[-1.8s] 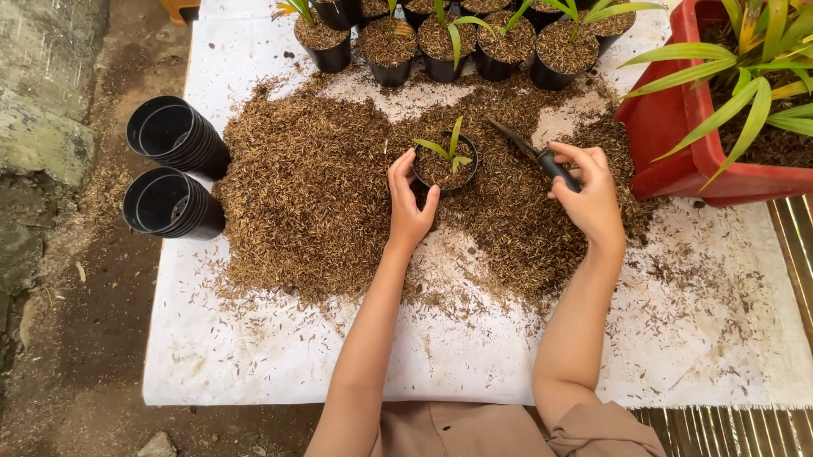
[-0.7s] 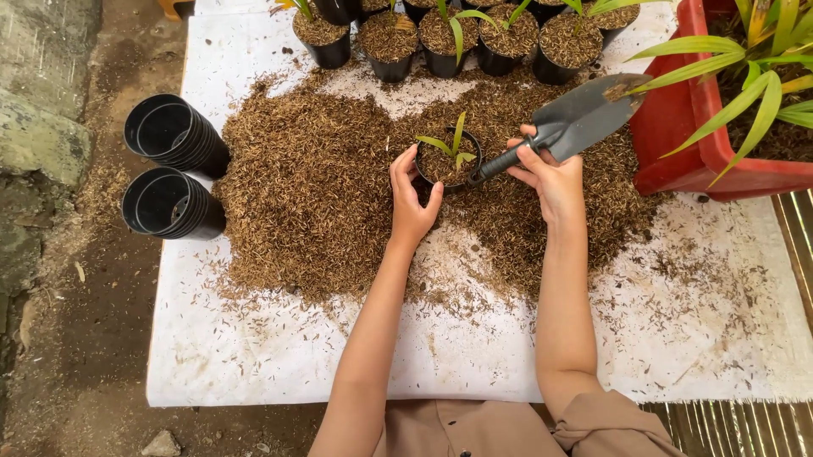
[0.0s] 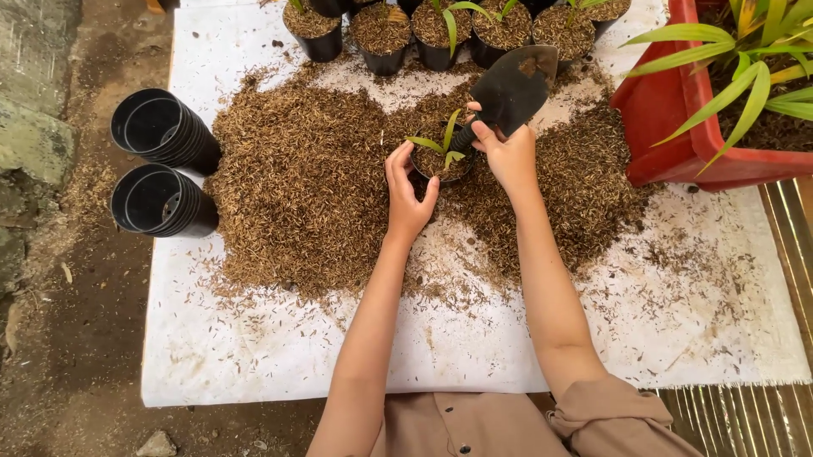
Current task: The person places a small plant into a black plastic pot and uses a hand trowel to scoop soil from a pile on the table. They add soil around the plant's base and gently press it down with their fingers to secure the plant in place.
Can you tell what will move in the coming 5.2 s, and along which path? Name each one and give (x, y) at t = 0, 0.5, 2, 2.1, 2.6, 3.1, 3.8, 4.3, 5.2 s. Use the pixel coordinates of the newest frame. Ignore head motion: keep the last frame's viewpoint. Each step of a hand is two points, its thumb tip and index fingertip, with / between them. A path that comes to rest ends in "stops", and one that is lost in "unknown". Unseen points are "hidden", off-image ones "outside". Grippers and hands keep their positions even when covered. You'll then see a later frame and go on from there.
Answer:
black hand trowel: (504, 96) (487, 102) (505, 110) (507, 112) (531, 112) (516, 119) (503, 123) (510, 119) (502, 119)
right hand: (471, 119)/(479, 110) (463, 125)/(470, 121) (473, 128)/(474, 111) (473, 129)/(475, 110) (498, 116)/(491, 104) (479, 130)/(482, 112) (478, 129)/(485, 114) (487, 119)/(481, 106) (480, 127)/(478, 114)

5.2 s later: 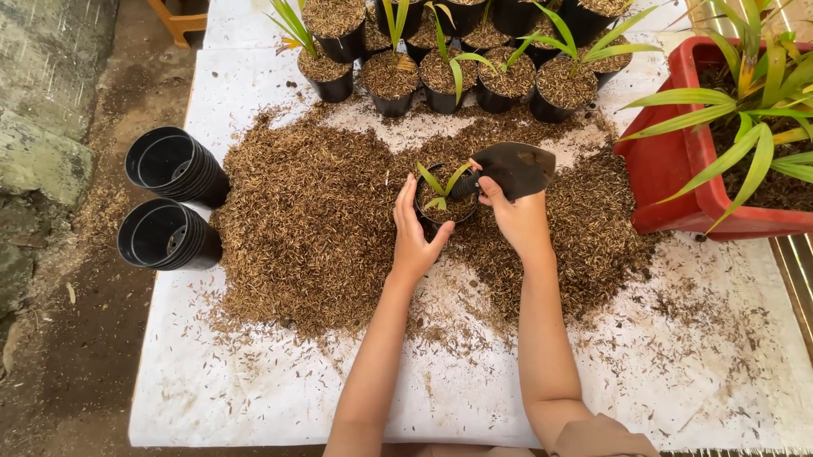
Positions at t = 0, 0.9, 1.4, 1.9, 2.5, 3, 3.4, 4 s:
black hand trowel: (506, 170) (530, 162) (542, 163) (528, 163) (522, 163) (535, 162) (540, 164) (540, 176)
left hand: (453, 222)/(416, 180) (453, 222)/(412, 186) (437, 218)/(419, 186) (448, 218)/(405, 181) (432, 215)/(411, 188) (455, 220)/(411, 189) (453, 219)/(413, 186) (449, 216)/(429, 213)
right hand: (484, 177)/(482, 163) (503, 161)/(500, 148) (508, 161)/(503, 146) (498, 166)/(495, 153) (491, 168)/(484, 155) (502, 167)/(496, 152) (504, 166)/(501, 154) (516, 170)/(517, 154)

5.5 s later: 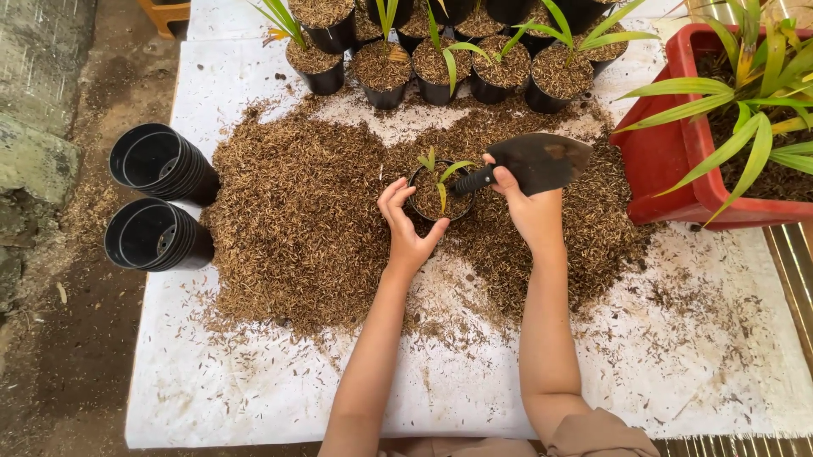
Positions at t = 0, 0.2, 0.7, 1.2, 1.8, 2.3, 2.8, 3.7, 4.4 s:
left hand: (448, 216)/(413, 190) (450, 215)/(414, 188) (421, 203)/(405, 189) (445, 209)/(413, 183) (421, 204)/(408, 172) (422, 203)/(410, 173) (445, 209)/(409, 179) (438, 205)/(406, 182) (439, 208)/(415, 180)
right hand: (494, 163)/(490, 151) (492, 167)/(484, 156) (497, 162)/(490, 149) (493, 163)/(485, 151) (507, 159)/(508, 147) (497, 164)/(496, 153) (504, 159)/(501, 146) (493, 160)/(488, 148) (531, 178)/(554, 147)

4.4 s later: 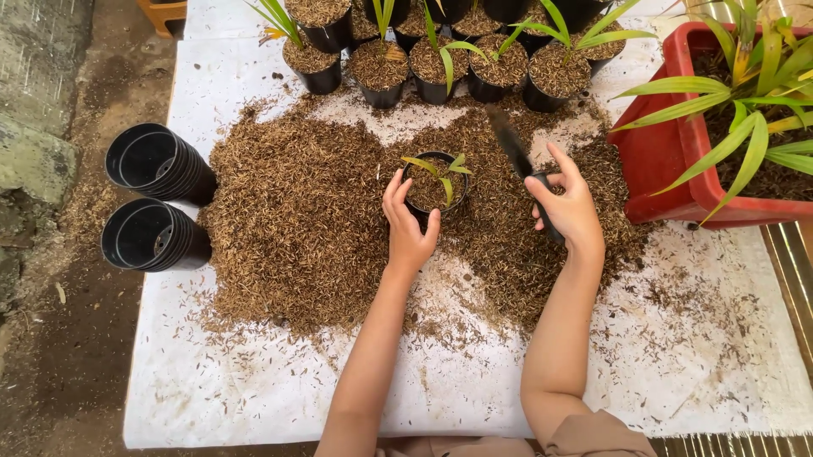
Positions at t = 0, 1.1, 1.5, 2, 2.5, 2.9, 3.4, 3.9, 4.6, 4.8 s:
black hand trowel: (523, 168) (538, 170) (582, 157) (581, 157) (572, 167) (555, 170) (569, 151) (555, 170) (556, 166) (540, 165)
left hand: (437, 208)/(413, 180) (433, 210)/(411, 180) (432, 209)/(412, 179) (433, 210)/(412, 180) (433, 209)/(412, 178) (433, 210)/(411, 178) (434, 209)/(411, 178) (435, 208)/(412, 179) (432, 209)/(437, 181) (434, 209)/(445, 193)
right hand: (528, 178)/(551, 147) (584, 170)/(570, 176) (613, 167)/(601, 157) (617, 165)/(602, 163) (619, 164)/(605, 169) (621, 159)/(601, 163) (599, 164)/(588, 161) (605, 173)/(588, 177) (623, 168)/(605, 173) (609, 163)/(588, 169)

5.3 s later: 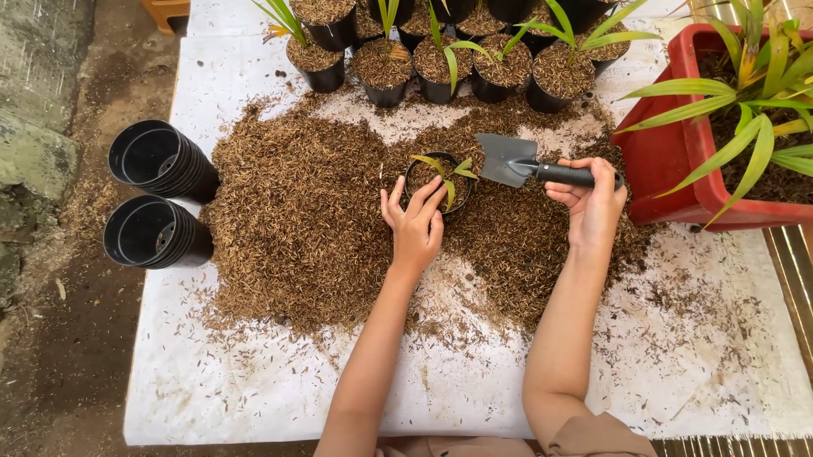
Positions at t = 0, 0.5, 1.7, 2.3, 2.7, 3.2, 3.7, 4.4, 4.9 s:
black hand trowel: (528, 166) (529, 167) (515, 163) (525, 157) (520, 171) (556, 168) (590, 160) (565, 173) (556, 170)
left hand: (435, 211)/(447, 190) (436, 212)/(446, 191) (435, 212)/(436, 178) (436, 213)/(432, 175) (437, 213)/(438, 186) (451, 207)/(418, 178) (451, 204)/(415, 178) (426, 201)/(415, 173) (418, 201)/(407, 178)
right hand: (598, 163)/(579, 168) (597, 163)/(579, 168) (575, 171)/(559, 179) (587, 168)/(565, 173) (573, 172)/(556, 184) (610, 178)/(591, 187) (626, 177)/(607, 182) (617, 182)/(598, 188) (597, 171)/(585, 172)

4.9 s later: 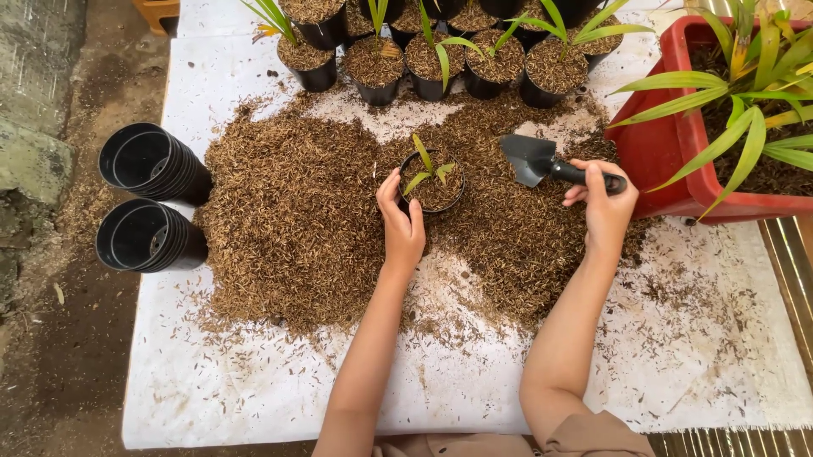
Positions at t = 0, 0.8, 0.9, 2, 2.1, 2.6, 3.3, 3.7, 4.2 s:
black hand trowel: (549, 165) (550, 173) (550, 170) (506, 165) (510, 163) (539, 181) (554, 170) (588, 155) (587, 160)
left hand: (411, 199)/(400, 176) (425, 201)/(398, 176) (441, 206)/(399, 176) (421, 203)/(400, 166) (421, 202)/(400, 167) (442, 207)/(393, 171) (435, 202)/(409, 177) (413, 201)/(416, 168) (414, 201)/(401, 166)
right hand: (589, 166)/(578, 167) (604, 171)/(588, 172) (607, 170)/(590, 172) (562, 173)/(549, 179) (562, 173)/(551, 179) (620, 174)/(595, 191) (617, 170)/(590, 185) (627, 166)/(608, 173) (623, 170)/(605, 182)

